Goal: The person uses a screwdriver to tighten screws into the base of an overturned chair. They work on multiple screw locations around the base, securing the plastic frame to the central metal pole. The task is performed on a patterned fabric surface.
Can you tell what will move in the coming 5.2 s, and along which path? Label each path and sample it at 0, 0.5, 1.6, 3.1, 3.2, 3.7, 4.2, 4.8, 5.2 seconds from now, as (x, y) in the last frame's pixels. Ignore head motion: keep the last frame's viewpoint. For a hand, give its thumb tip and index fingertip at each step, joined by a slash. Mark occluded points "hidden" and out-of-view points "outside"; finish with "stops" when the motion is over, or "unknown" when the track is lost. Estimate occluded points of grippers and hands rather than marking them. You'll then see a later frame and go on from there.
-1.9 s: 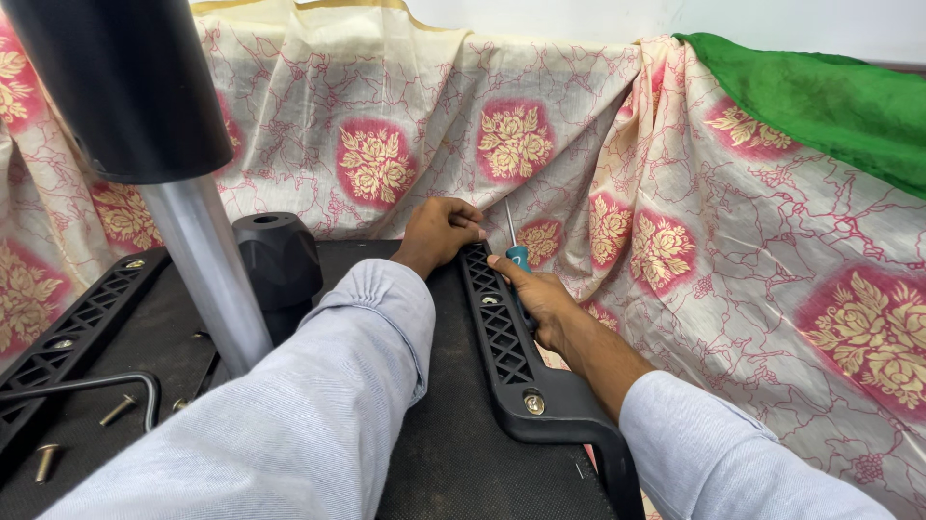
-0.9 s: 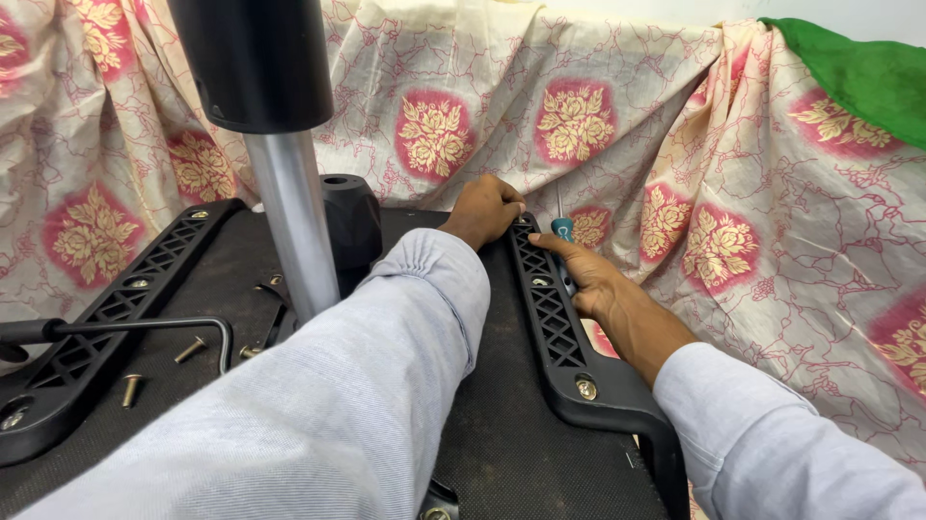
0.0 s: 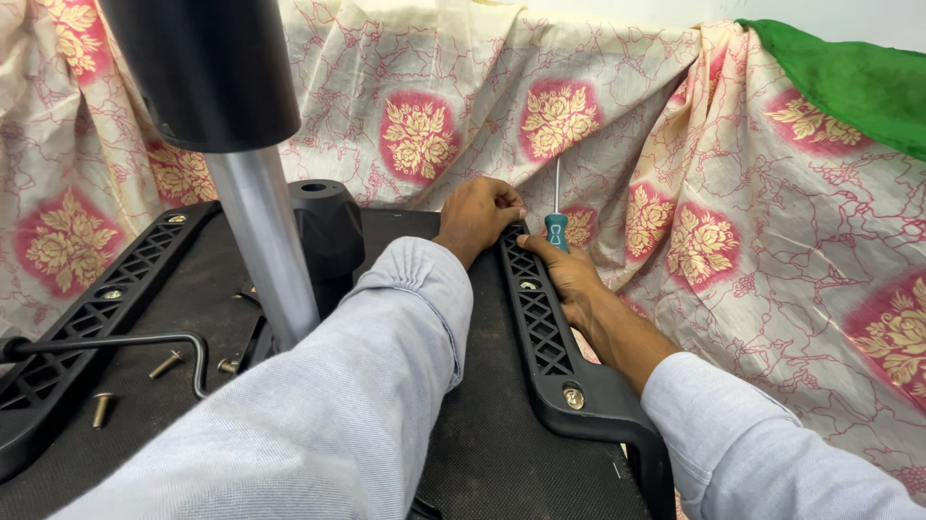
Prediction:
teal-handled screwdriver: (556, 225) (562, 228) (570, 210) (542, 206) (541, 206) (543, 207) stops
left hand: (521, 214)/(517, 207) (515, 213)/(518, 202) (478, 181)/(470, 195) (496, 207)/(485, 202) (500, 199)/(489, 194) (507, 217)/(516, 209) (506, 212)/(516, 193) (516, 218)/(530, 202) (517, 219)/(512, 209)

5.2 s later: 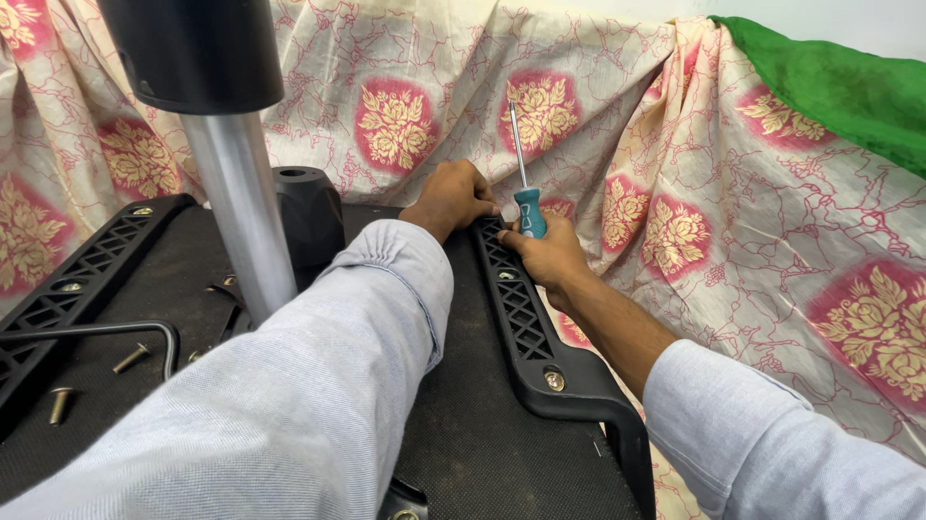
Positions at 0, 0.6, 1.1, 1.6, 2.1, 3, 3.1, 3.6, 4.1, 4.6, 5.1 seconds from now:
teal-handled screwdriver: (527, 201) (527, 201) (539, 195) (549, 147) (527, 120) (534, 125) (530, 126) (527, 126) (516, 119) stops
left hand: (495, 212)/(490, 203) (493, 205)/(500, 187) (485, 211)/(493, 187) (475, 205)/(449, 213) (476, 206)/(458, 212) (478, 206)/(450, 213) (476, 207)/(451, 213) (465, 205)/(455, 207) stops
right hand: (500, 237)/(511, 237) (500, 237)/(511, 239) (535, 206)/(540, 215) (564, 117)/(602, 94) (533, 73)/(571, 42) (543, 77)/(579, 56) (537, 77)/(576, 52) (541, 62)/(555, 43) (526, 54)/(525, 22) (524, 53)/(518, 19) (535, 54)/(524, 25)

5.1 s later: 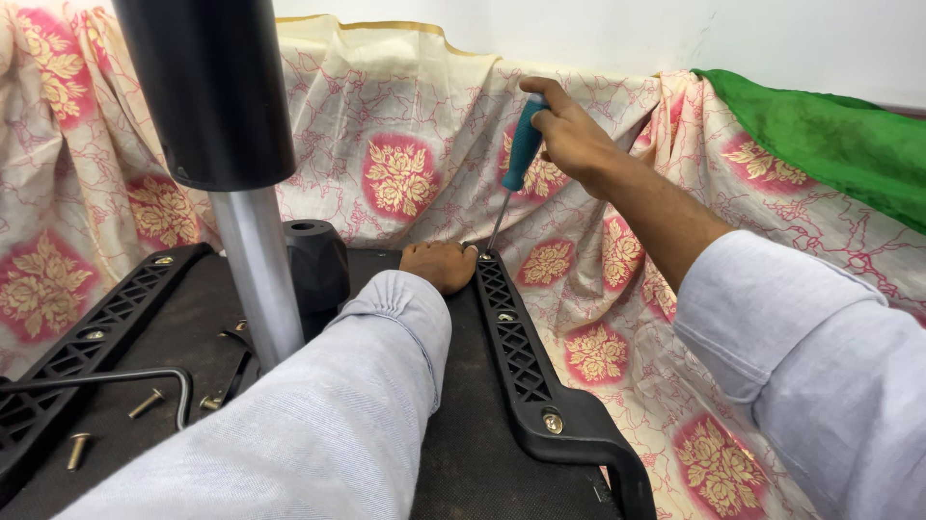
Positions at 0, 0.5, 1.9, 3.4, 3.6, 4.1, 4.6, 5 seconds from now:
right hand: (532, 114)/(522, 88) (539, 119)/(531, 86) (506, 80)/(493, 76) (520, 98)/(514, 84) (522, 107)/(533, 98) (513, 92)/(526, 102) (520, 88)/(504, 79) (515, 95)/(516, 83)

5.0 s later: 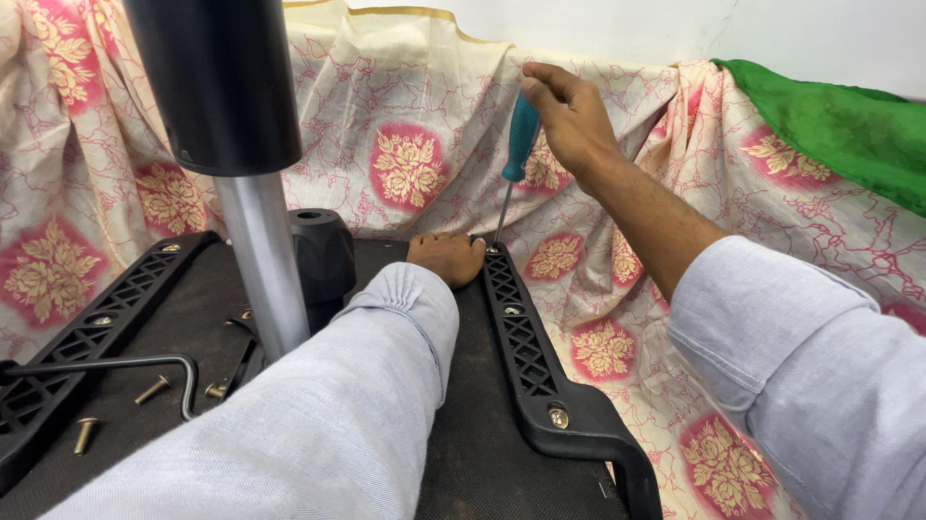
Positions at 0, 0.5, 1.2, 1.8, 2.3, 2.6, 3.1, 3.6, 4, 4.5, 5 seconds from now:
left hand: (480, 241)/(465, 243) (478, 241)/(463, 243) (480, 244)/(463, 245) (482, 243)/(463, 241) (511, 238)/(504, 227) (501, 234)/(502, 220) (510, 236)/(507, 200) (544, 166)/(512, 136) (527, 174)/(523, 117) (557, 161)/(544, 134) (541, 145)/(531, 155)
right hand: (528, 85)/(528, 72) (541, 89)/(523, 72) (534, 119)/(545, 93) (551, 116)/(539, 90) (507, 114)/(539, 107) (539, 106)/(527, 90) (524, 118)/(530, 92) (517, 119)/(523, 90) (523, 116)/(521, 106) (504, 111)/(518, 98) (489, 102)/(502, 100)

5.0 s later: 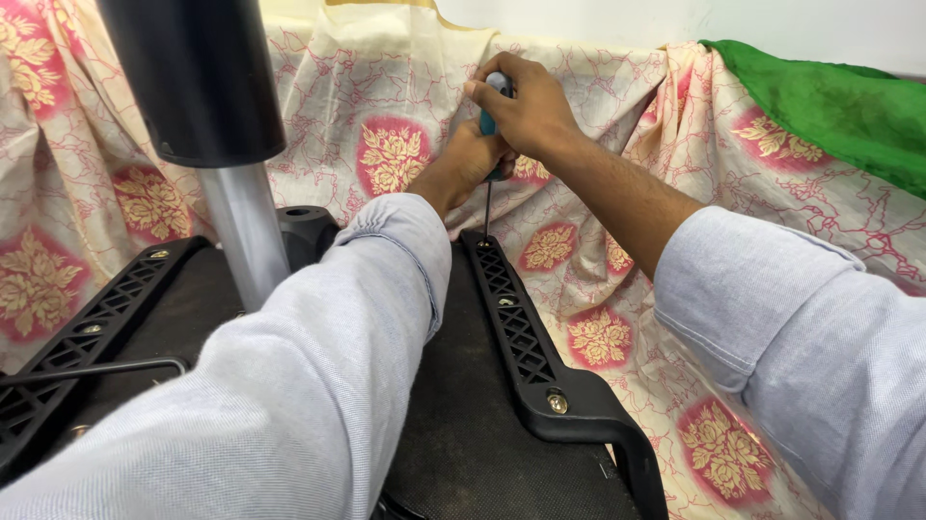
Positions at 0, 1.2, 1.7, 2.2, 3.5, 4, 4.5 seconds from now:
teal-handled screwdriver: (492, 144) (505, 148) (521, 152) (509, 152) (502, 149) (510, 150) (514, 151)
left hand: (525, 130)/(516, 141) (483, 232)/(443, 230) (486, 240)/(444, 236) (487, 239)/(444, 237) unknown
right hand: (470, 88)/(484, 86) (507, 40)/(498, 72) (542, 43)/(529, 79) (527, 52)/(510, 74) (513, 91)/(488, 70) (520, 97)/(498, 67) (515, 88)/(510, 72)

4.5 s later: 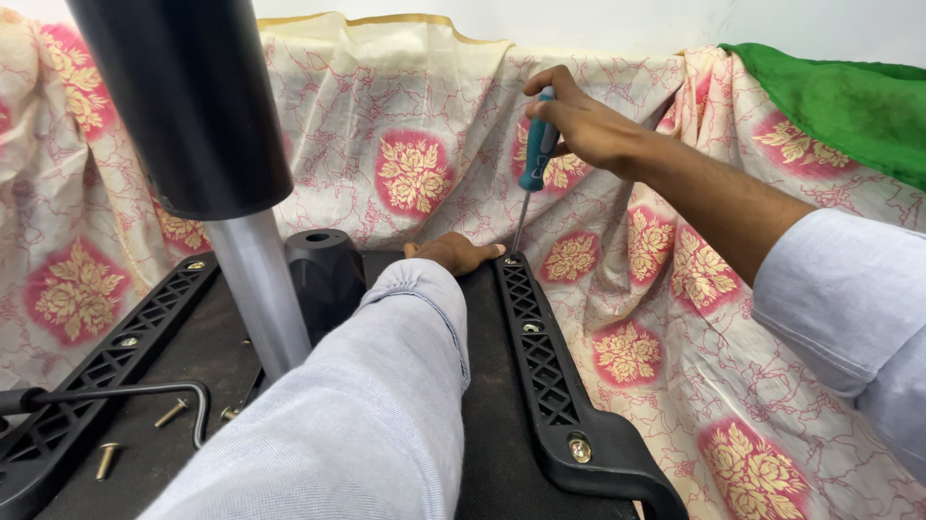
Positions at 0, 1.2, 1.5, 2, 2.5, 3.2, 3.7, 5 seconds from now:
teal-handled screwdriver: (532, 173) (531, 180) (538, 176) (531, 175) (531, 178) (528, 170) (524, 176) (517, 162)
right hand: (532, 110)/(528, 93) (528, 115)/(523, 107) (526, 112)/(544, 109) (533, 124)/(522, 101) (516, 132)/(531, 109) (520, 88)/(488, 65) (518, 85)/(514, 100) (535, 189)/(541, 211)

